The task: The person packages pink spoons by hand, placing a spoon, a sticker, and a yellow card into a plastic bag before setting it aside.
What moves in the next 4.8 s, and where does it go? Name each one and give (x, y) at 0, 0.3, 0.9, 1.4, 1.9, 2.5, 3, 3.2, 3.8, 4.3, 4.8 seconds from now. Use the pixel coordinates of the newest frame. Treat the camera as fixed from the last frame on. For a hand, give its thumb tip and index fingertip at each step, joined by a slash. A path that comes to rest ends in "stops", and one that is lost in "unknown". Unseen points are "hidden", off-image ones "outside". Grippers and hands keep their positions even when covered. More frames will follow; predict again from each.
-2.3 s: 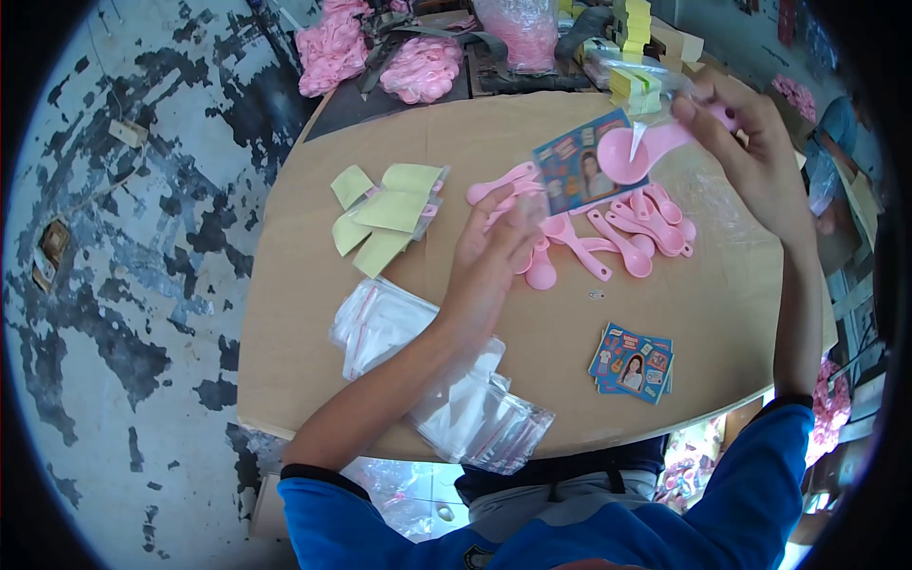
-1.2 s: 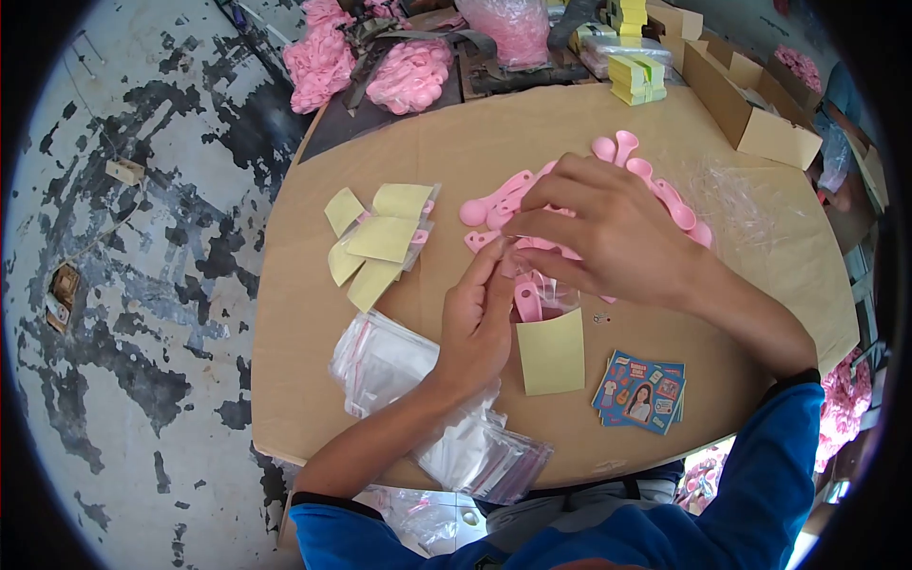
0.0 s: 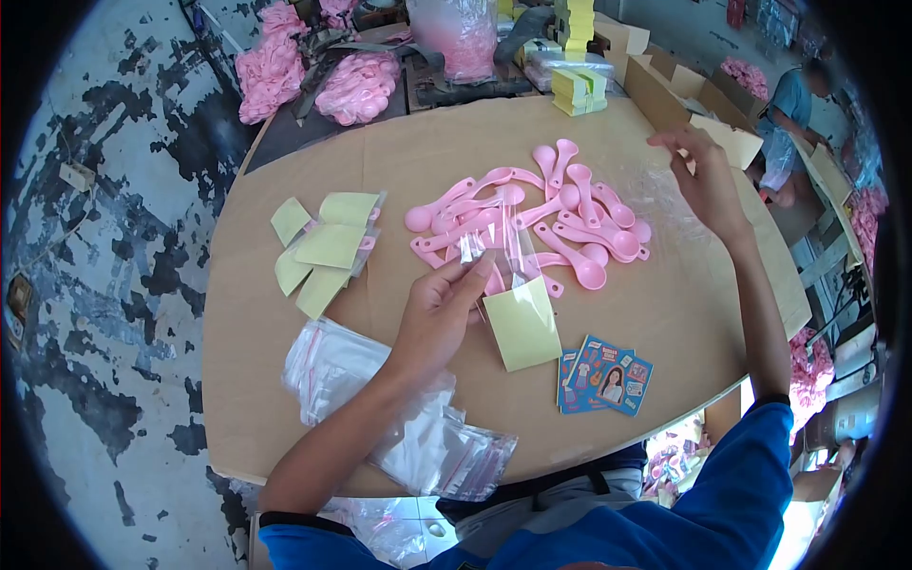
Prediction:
clear packet with pink spoon and yellow-backed sticker: (519, 311) (518, 330) (504, 353) (513, 336) (521, 343) (574, 291) (327, 225) stops
clear plastic bag: hidden hidden hidden hidden hidden hidden hidden hidden (445, 251) (503, 288) (436, 256)
blue sticker with yellow back: (616, 380) (616, 380) (616, 380) (616, 380) (616, 380) (616, 380) (616, 380) (616, 380) (616, 380) (616, 380) (586, 348)
left hand: (483, 260)/(499, 255) (491, 270)/(508, 263) (484, 270)/(494, 262) (489, 271)/(501, 257) (494, 289)/(511, 294) (499, 279)/(481, 271) (525, 390)/(517, 387) (501, 397)/(487, 381) (536, 393)/(480, 375) (497, 268)/(511, 256) (483, 265)/(489, 251)
right hand: (671, 163)/(650, 145) (521, 269)/(508, 251) (525, 296)/(502, 281) (535, 267)/(513, 259) (560, 281)/(550, 292) (561, 262)/(556, 257) (491, 392)/(469, 379) (452, 423)/(437, 418) (492, 263)/(484, 272) (560, 313)/(566, 314) (593, 336)/(587, 325)

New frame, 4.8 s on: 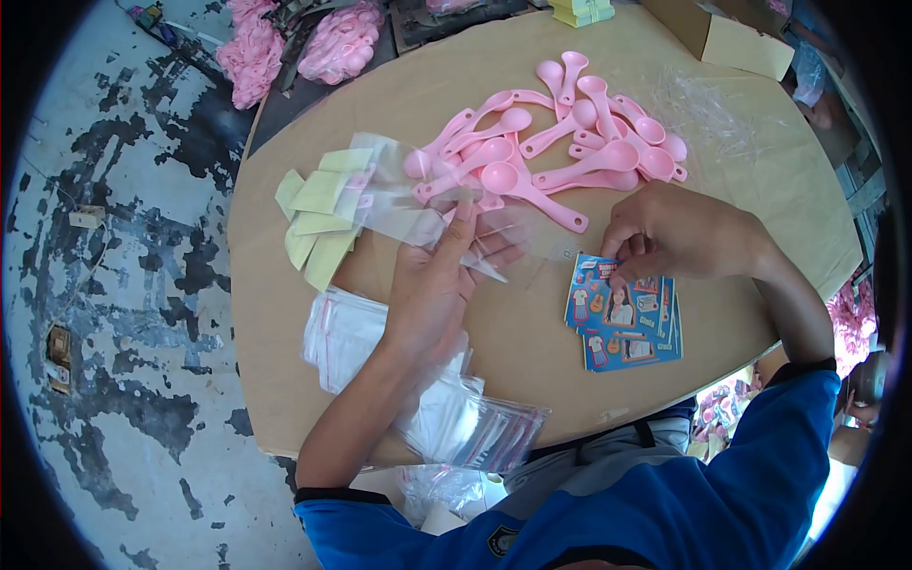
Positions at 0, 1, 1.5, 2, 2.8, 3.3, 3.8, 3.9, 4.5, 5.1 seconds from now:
clear plastic bag: (420, 207) (386, 212) (417, 216) (496, 223) (454, 240) (471, 225) (455, 220) (456, 227) (648, 209) (559, 311)
blue sticker with yellow back: (616, 296) (539, 237) (527, 226) (504, 223) (420, 247) (412, 240) (411, 237) (414, 238) (620, 226) (554, 351)
pink plastic spoon: (530, 195) (530, 195) (530, 195) (530, 195) (530, 195) (552, 191) (582, 185) (560, 210) (621, 221) (574, 291)
left hand: (474, 209)/(485, 191) (474, 209)/(463, 181) (483, 204)/(484, 179) (446, 202)/(457, 165) (498, 235)/(448, 170) (481, 226)/(426, 167) (488, 225)/(431, 161) (494, 239)/(436, 168) (560, 297)/(501, 174) (539, 253)/(560, 232)
right hand: (624, 282)/(617, 266) (572, 233)/(564, 230) (563, 233)/(553, 231) (543, 230)/(538, 234) (607, 163)/(570, 180) (564, 197)/(556, 169) (629, 178)/(600, 176) (611, 225)/(569, 193) (685, 152)/(671, 161) (588, 219)/(576, 200)

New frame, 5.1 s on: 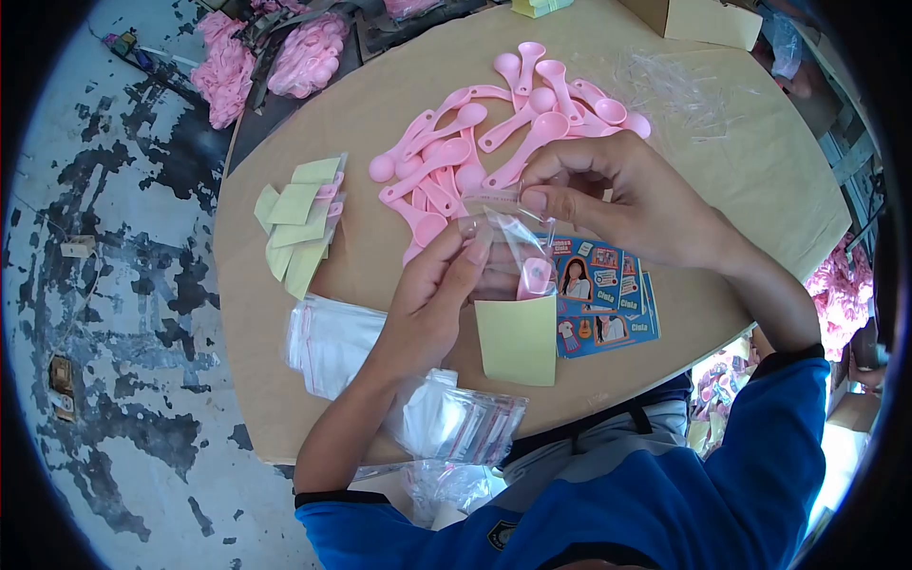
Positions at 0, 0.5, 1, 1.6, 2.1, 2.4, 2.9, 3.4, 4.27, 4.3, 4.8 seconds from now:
clear plastic bag: (516, 299) (505, 318) (514, 327) (512, 329) (511, 331) (510, 330) (502, 301) (507, 320) (501, 264) (500, 264) (497, 281)
blue sticker with yellow back: (516, 339) (500, 353) (506, 360) (505, 360) (505, 362) (506, 359) (498, 343) (502, 356) (506, 298) (505, 298) (498, 297)
pink plastic spoon: (534, 278) (525, 294) (533, 305) (530, 302) (531, 307) (531, 303) (519, 285) (526, 294) (509, 235) stops
left hand: (488, 243)/(513, 221) (499, 257)/(494, 201) (503, 278)/(511, 227) (503, 272)/(504, 219) (505, 272)/(509, 213) (506, 276)/(512, 224) (486, 245)/(485, 195) (494, 264)/(491, 202) (456, 212)/(494, 210) (455, 211)/(493, 207) (455, 225)/(483, 213)
right hand: (536, 204)/(523, 187) (522, 226)/(512, 195) (538, 217)/(545, 202) (533, 236)/(521, 212) (533, 226)/(527, 210) (532, 231)/(543, 218) (598, 148)/(581, 131) (524, 214)/(518, 197) (606, 92)/(578, 76) (568, 140)/(540, 122) (516, 238)/(494, 215)

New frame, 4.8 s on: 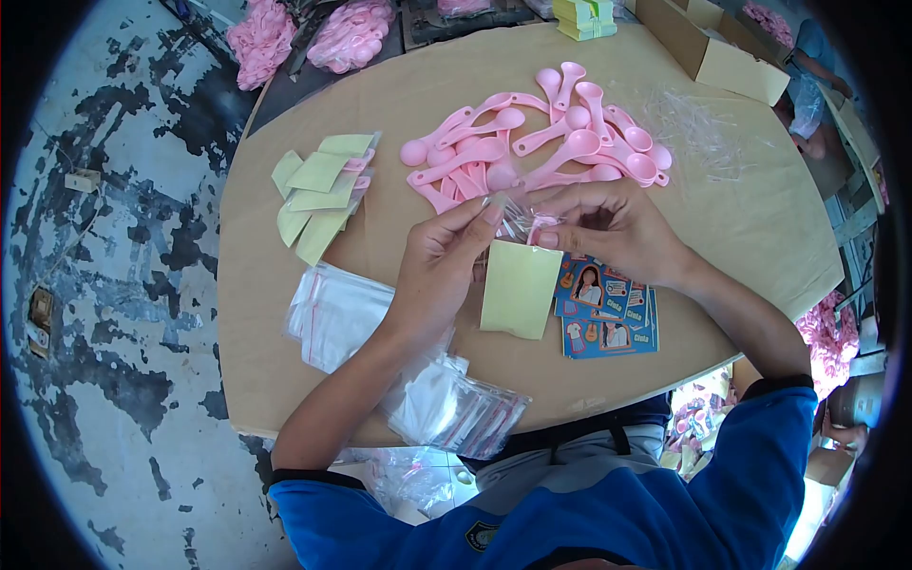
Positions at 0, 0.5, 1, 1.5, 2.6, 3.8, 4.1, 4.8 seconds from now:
clear plastic bag: (520, 274) (535, 274) (545, 287) (553, 294) (427, 122) (321, 159) stops
blue sticker with yellow back: (519, 289) (535, 287) (544, 299) (555, 310) (424, 136) (315, 158) stops
pink plastic spoon: (542, 232) (544, 224) (555, 238) (564, 247) (446, 85) (337, 173) stops
stack of clear plastic bags: (403, 362) (403, 362) (403, 362) (403, 362) (403, 362) (392, 363) (391, 362) (397, 340)
left hand: (493, 213)/(517, 208) (512, 219)/(528, 202) (509, 238)/(532, 241) (509, 244)/(512, 259) (562, 370)/(551, 368) (344, 430)/(287, 415) (383, 396)/(323, 371) (352, 320)/(317, 280)
right hand: (547, 235)/(528, 211) (562, 219)/(535, 199) (602, 237)/(574, 245) (611, 243)/(578, 255) (434, 153)/(428, 144) (373, 351)/(384, 318) (347, 308)/(346, 253) (496, 398)/(378, 360)

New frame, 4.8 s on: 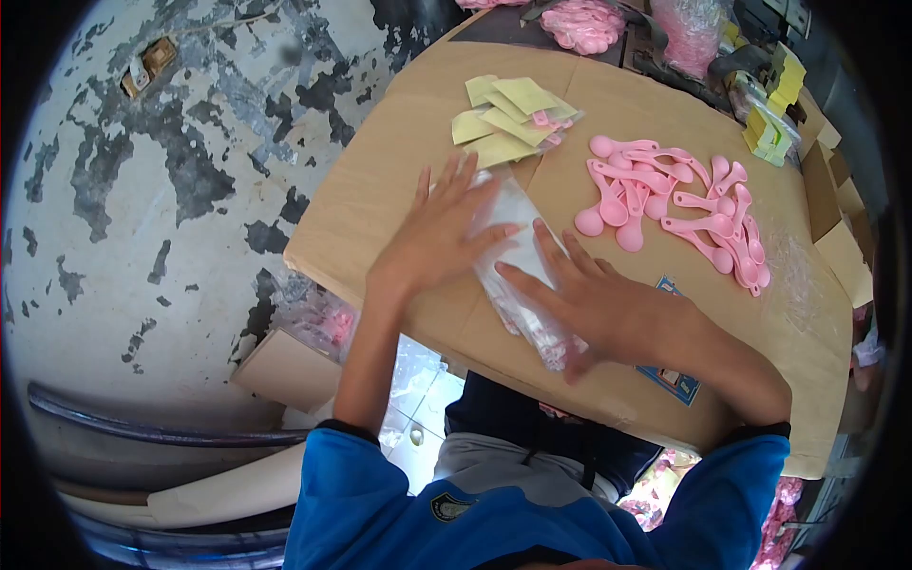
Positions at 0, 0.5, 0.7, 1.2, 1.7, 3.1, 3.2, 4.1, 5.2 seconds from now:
stack of clear plastic bags: (520, 268) (500, 250) (492, 246) (505, 259) stops
clear plastic bag: hidden hidden hidden (511, 239) (521, 203) (638, 174) (643, 173) (652, 215) (648, 183)
blue sticker with yellow back: (675, 332) (675, 332) (675, 332) (675, 332) (675, 332) (670, 254) (670, 257) (628, 216) (607, 171)
left hand: (499, 228)/(487, 181) (467, 192)/(454, 158) (473, 222)/(457, 183) (499, 299)/(487, 247) (524, 323)/(515, 272) (663, 184)/(661, 182) (667, 183)/(663, 178) (694, 250)/(701, 197) (669, 180)/(655, 141)
right hand: (570, 360)/(512, 269) (544, 334)/(497, 245) (525, 320)/(488, 236) (536, 244)/(550, 232) (573, 189)/(572, 196) (684, 263)/(675, 251) (683, 266)/(675, 253) (665, 250)/(660, 247) (718, 225)/(708, 228)

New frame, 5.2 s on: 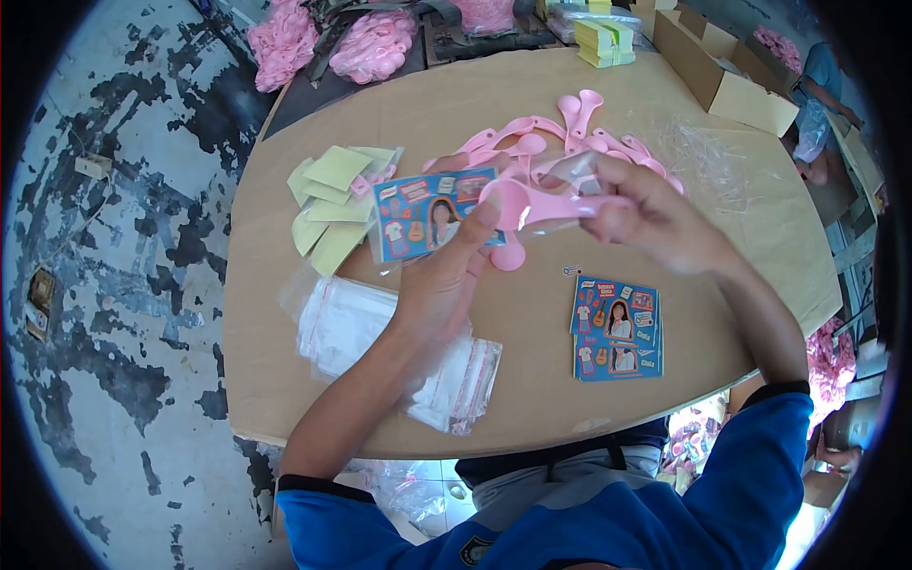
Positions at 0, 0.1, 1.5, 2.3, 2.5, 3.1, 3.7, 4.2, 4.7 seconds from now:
clear plastic bag: (477, 211) (496, 201) (548, 297) (542, 289) (536, 270) (544, 295) (563, 288) (576, 291) (322, 181)
blue sticker with yellow back: (435, 215) (458, 207) (545, 325) (542, 316) (535, 298) (543, 311) (563, 301) (575, 305) (309, 189)
pink plastic spoon: (549, 207) (550, 197) (542, 266) (528, 253) (525, 238) (540, 252) (554, 243) (561, 250) (356, 153)
left hand: (493, 199)/(465, 152) (490, 199)/(479, 159) (530, 242)/(534, 195) (517, 222)/(530, 198) (506, 216)/(523, 208) (523, 222)/(535, 211) (536, 241)/(551, 239) (565, 278)/(546, 268) (565, 361)/(565, 351)
right hand: (585, 202)/(577, 207) (591, 179)/(579, 182) (552, 207)/(551, 189) (704, 105)/(694, 104) (709, 111)/(693, 95) (561, 254)/(542, 233) (613, 247)/(589, 252) (614, 222)/(592, 202) (437, 184)/(434, 170)

